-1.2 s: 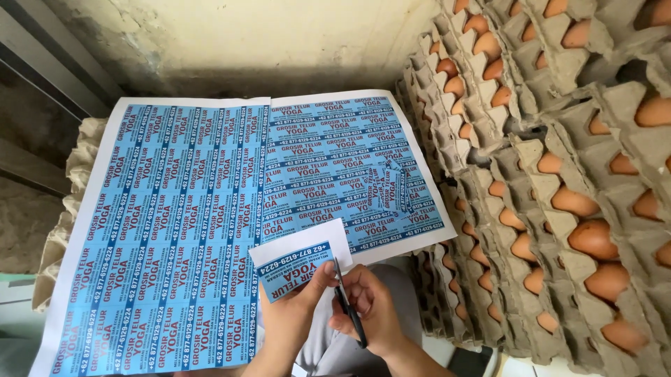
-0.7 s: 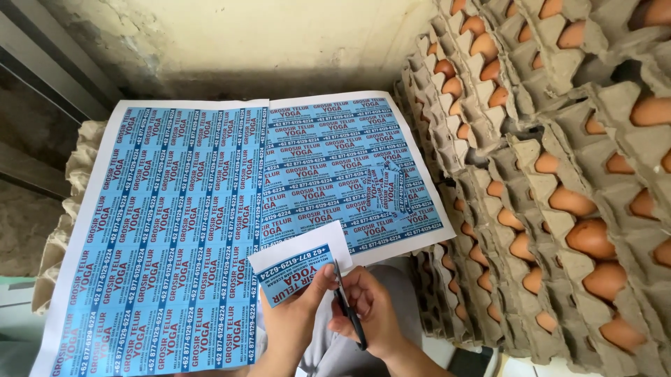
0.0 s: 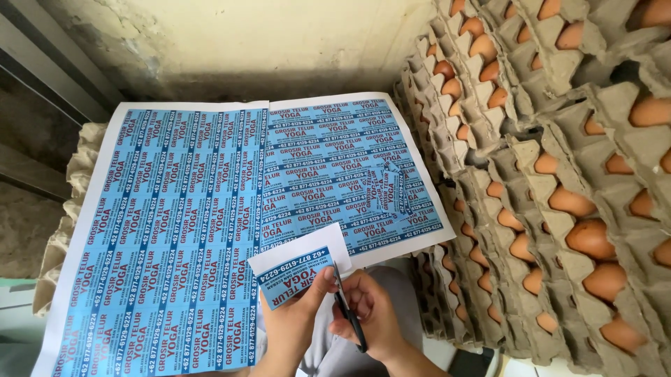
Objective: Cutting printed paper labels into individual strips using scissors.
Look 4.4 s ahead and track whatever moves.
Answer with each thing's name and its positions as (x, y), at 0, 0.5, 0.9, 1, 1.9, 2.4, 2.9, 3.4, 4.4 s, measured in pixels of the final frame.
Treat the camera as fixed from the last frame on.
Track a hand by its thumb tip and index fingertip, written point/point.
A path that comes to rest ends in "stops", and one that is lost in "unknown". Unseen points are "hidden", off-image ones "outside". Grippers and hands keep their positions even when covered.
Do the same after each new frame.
black-handled scissors: (347, 308) (347, 308) (347, 308) (349, 308) (352, 307) (353, 307) (351, 300) (351, 295) (345, 323)
small blue label piece with white margin: (299, 266) (299, 267) (300, 269) (304, 271) (308, 273) (311, 274) (309, 266) (311, 260) (301, 236)
left hand: (332, 271)/(327, 278) (330, 271)/(329, 281) (332, 274)/(328, 280) (334, 274)/(331, 286) (339, 280)/(335, 290) (341, 283)/(337, 293) (335, 272)/(330, 279) (335, 265)/(333, 273) (305, 253)/(298, 233)
right hand: (331, 327)/(341, 297) (330, 325)/(343, 297) (330, 326)/(343, 298) (331, 326)/(344, 296) (335, 324)/(346, 297) (337, 323)/(345, 296) (333, 310)/(344, 288) (333, 304)/(343, 288) (342, 342)/(338, 313)

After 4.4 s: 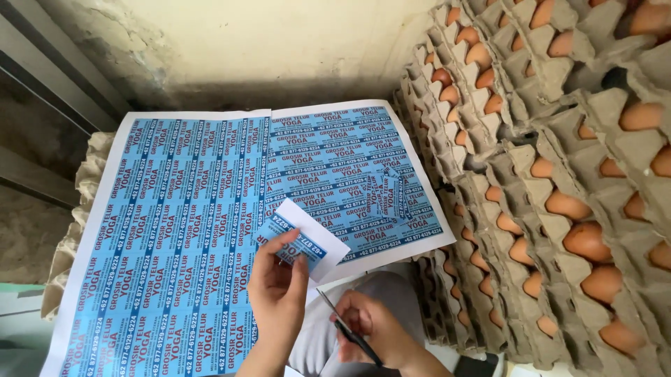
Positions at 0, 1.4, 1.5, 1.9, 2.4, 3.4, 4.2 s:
black-handled scissors: (345, 328) (375, 271) (379, 271) (387, 271) (385, 309) (383, 321) (379, 320)
small blue label piece with white margin: (301, 242) (316, 254) (320, 255) (334, 289) (324, 274) (331, 306) (328, 300)
left hand: (304, 258)/(298, 239) (324, 272)/(298, 247) (316, 272)/(286, 247) (343, 293)/(331, 251) (327, 266)/(343, 242) (345, 290)/(361, 264) (338, 282)/(355, 258)
right hand: (341, 346)/(338, 318) (348, 277)/(368, 254) (354, 274)/(370, 251) (370, 284)/(370, 259) (371, 339)/(374, 301) (355, 330)/(356, 301) (362, 338)/(360, 301)

